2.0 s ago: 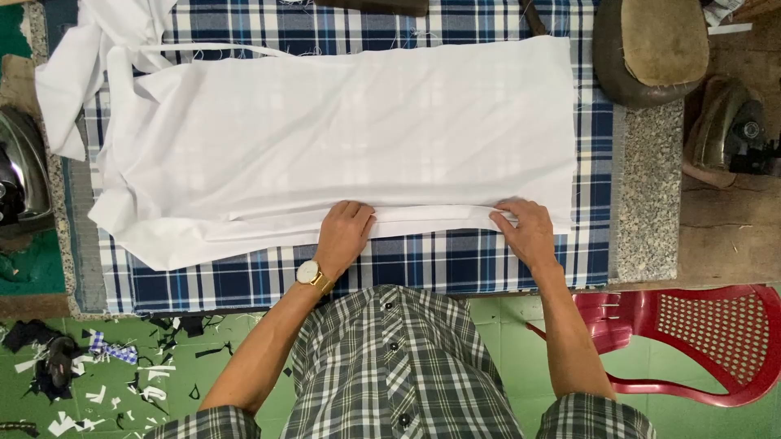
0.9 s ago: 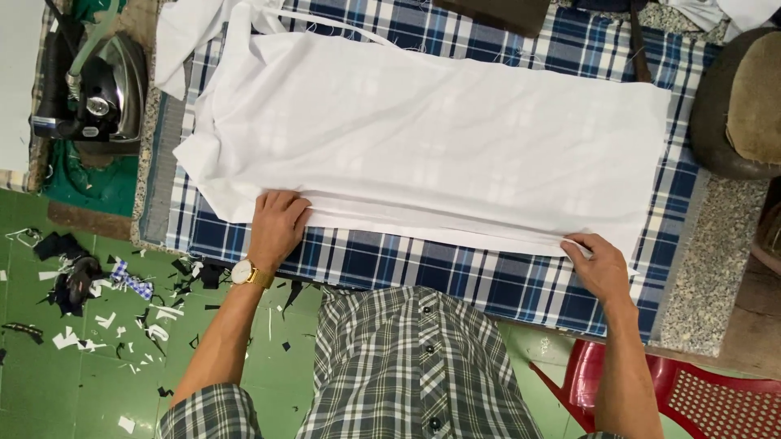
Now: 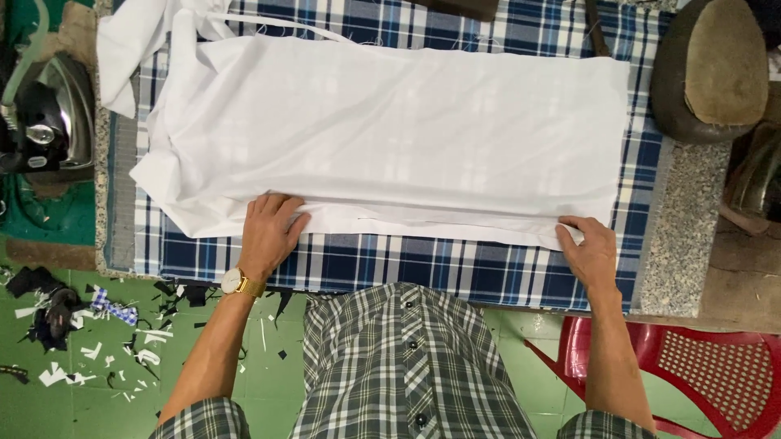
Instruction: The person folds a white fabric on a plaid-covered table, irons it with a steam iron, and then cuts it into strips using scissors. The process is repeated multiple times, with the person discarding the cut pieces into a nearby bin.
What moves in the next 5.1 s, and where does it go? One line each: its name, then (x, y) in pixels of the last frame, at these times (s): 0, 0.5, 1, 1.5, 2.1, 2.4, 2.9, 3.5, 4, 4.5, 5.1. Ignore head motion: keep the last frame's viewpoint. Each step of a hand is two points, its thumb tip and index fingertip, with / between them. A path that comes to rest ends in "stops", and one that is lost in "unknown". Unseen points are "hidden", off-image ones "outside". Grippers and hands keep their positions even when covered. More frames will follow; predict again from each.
large white fabric panel: (388, 140) (386, 142) (389, 142) (394, 134) (396, 131) (398, 124) (398, 109) (391, 86) (391, 40) (411, 127) (415, 125)
left hand: (306, 214)/(302, 203) (321, 236)/(329, 232) (356, 232)/(365, 221) (374, 197)/(369, 192) (367, 209)/(367, 205) (356, 170)/(341, 187) (317, 136)/(313, 145) (216, 80)/(225, 73) (113, 37)/(134, 28) (253, 195)/(254, 182) (216, 158)/(213, 166)
right hand: (560, 225)/(560, 219) (554, 251)/(548, 246) (540, 248)/(536, 235) (545, 219)/(545, 212) (540, 215)/(541, 214) (559, 183)/(560, 193) (577, 175)/(576, 179) (626, 108)/(621, 108) (751, 79)/(741, 71) (627, 220)/(622, 210) (719, 190)/(721, 184)

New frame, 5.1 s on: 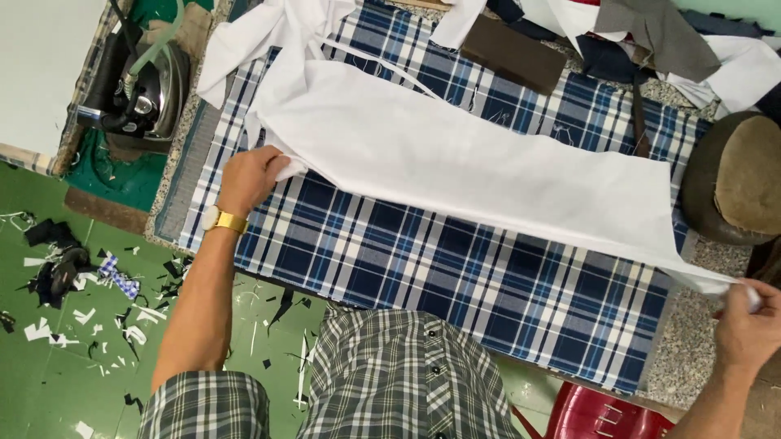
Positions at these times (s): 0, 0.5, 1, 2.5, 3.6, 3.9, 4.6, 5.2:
large white fabric panel: (470, 168) (510, 151) (486, 100) (445, 158) (451, 154) stops
left hand: (288, 158)/(282, 165) (257, 25)/(251, 45) (218, 113)/(230, 108) (325, 230)/(324, 225) (405, 230)/(403, 227) (406, 215)/(400, 216) (399, 230)/(398, 221) (410, 244)/(407, 228)
right hand: (739, 286)/(741, 281) outside (779, 263)/(770, 250) (478, 263)/(476, 250) (466, 251)/(465, 248) (474, 239)/(472, 239) (472, 240)/(472, 238) (461, 254)/(459, 244)

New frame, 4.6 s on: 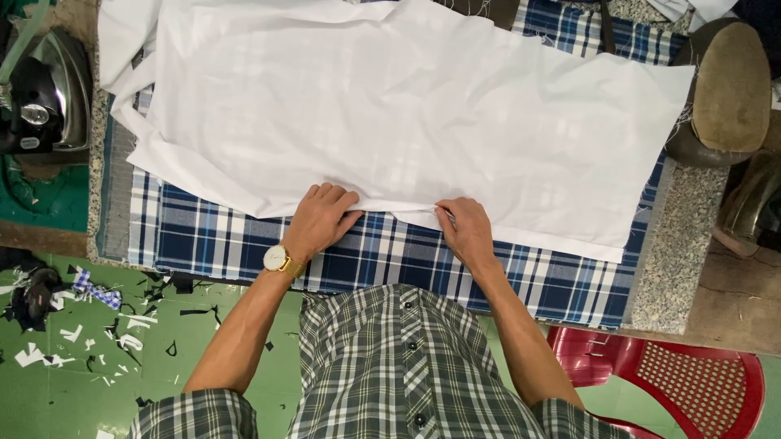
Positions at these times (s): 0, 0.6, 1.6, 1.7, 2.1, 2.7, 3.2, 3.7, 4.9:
left hand: (358, 212)/(355, 202) (372, 224)/(365, 208) (357, 198)/(358, 182) (354, 198)/(357, 184) (330, 195)/(332, 185) (324, 181)/(319, 181) (305, 209)/(315, 205) (301, 210)/(312, 204) (313, 179)/(302, 184)
right hand: (436, 209)/(436, 207) (427, 225)/(422, 216) (414, 194)/(419, 193) (413, 193)/(418, 193) (407, 203)/(405, 196) (421, 203)/(423, 197) (438, 237)/(428, 225) (449, 249)/(450, 242) (432, 214)/(431, 208)

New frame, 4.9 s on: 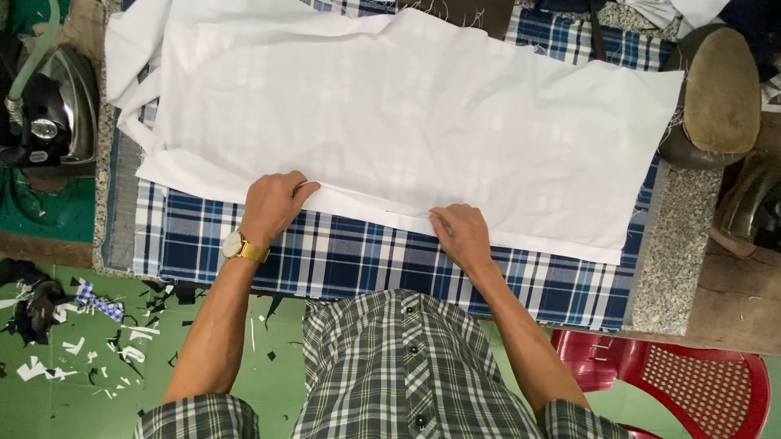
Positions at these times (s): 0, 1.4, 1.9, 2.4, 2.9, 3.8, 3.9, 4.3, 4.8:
large white fabric panel: (400, 128) (399, 129) (398, 129) (398, 129) (400, 128) (404, 128) (405, 130) (402, 130) (378, 207)
left hand: (314, 186)/(304, 192) (308, 189)/(300, 188) (299, 200)/(298, 198) (298, 206)/(297, 206) (294, 210)/(298, 207) (303, 186)/(293, 189) (305, 190)/(294, 191) (289, 205)/(287, 201) (229, 270)/(229, 267)
right hand: (432, 219)/(430, 214) (431, 216)/(434, 213) (435, 225)/(434, 221) (440, 231)/(436, 229) (442, 236)/(437, 232) (450, 216)/(450, 210) (455, 221)/(455, 215) (510, 239)/(509, 234) (456, 307)/(455, 310)

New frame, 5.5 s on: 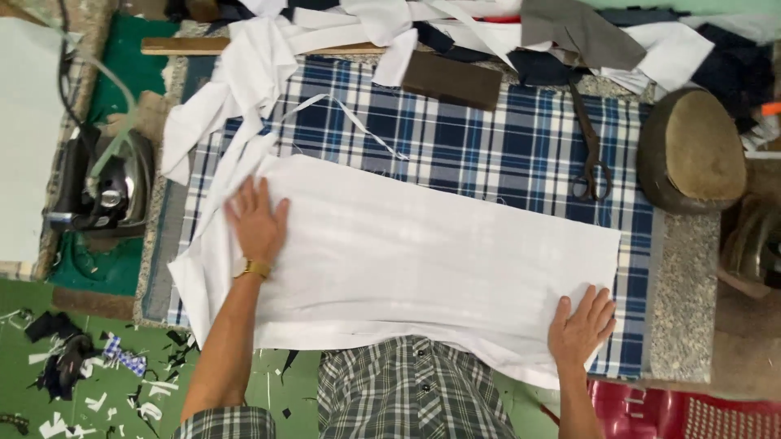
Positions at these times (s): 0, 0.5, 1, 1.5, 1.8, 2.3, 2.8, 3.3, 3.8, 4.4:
large white fabric panel: (397, 262) (381, 258) (373, 261) (378, 258) (381, 262) (371, 257) (373, 248) (376, 259) (395, 260) (395, 260)
steam iron with black handle and white switch: (757, 244) (757, 244) (757, 244) (757, 244) (757, 244) (757, 244) (757, 244) (757, 244) (757, 244) (773, 250)
left hand: (285, 199)/(263, 178) (308, 207)/(289, 182) (320, 217)/(302, 188) (365, 250)/(341, 223) (362, 246)/(337, 221) (366, 250)/(343, 221) (368, 249)/(345, 218) (379, 252)/(347, 223) (415, 273)/(390, 249) (427, 269)/(393, 244)
right hand: (567, 300)/(595, 287) (539, 311)/(566, 291) (567, 322)/(597, 312) (498, 278)/(513, 250) (593, 302)/(614, 281) (475, 314)/(486, 286) (573, 336)/(595, 313) (538, 322)/(555, 296) outside outside

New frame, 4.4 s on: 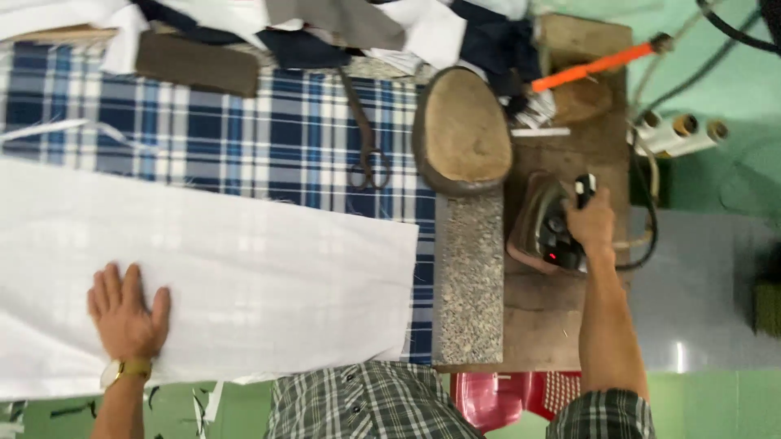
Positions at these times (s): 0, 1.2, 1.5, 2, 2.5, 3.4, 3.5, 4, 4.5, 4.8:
steam iron with black handle and white switch: (564, 223) (36, 254) outside (84, 233) (126, 225) (4, 259) (55, 275) (380, 255) (292, 267) (80, 262)
left hand: (163, 287)/(134, 261) outside outside outside outside outside outside outside outside outside
right hand: (566, 200)/(594, 193) outside outside outside/(37, 214) (18, 218)/(88, 202) outside outside (362, 218)/(382, 235) (236, 247)/(275, 240) outside/(31, 252)

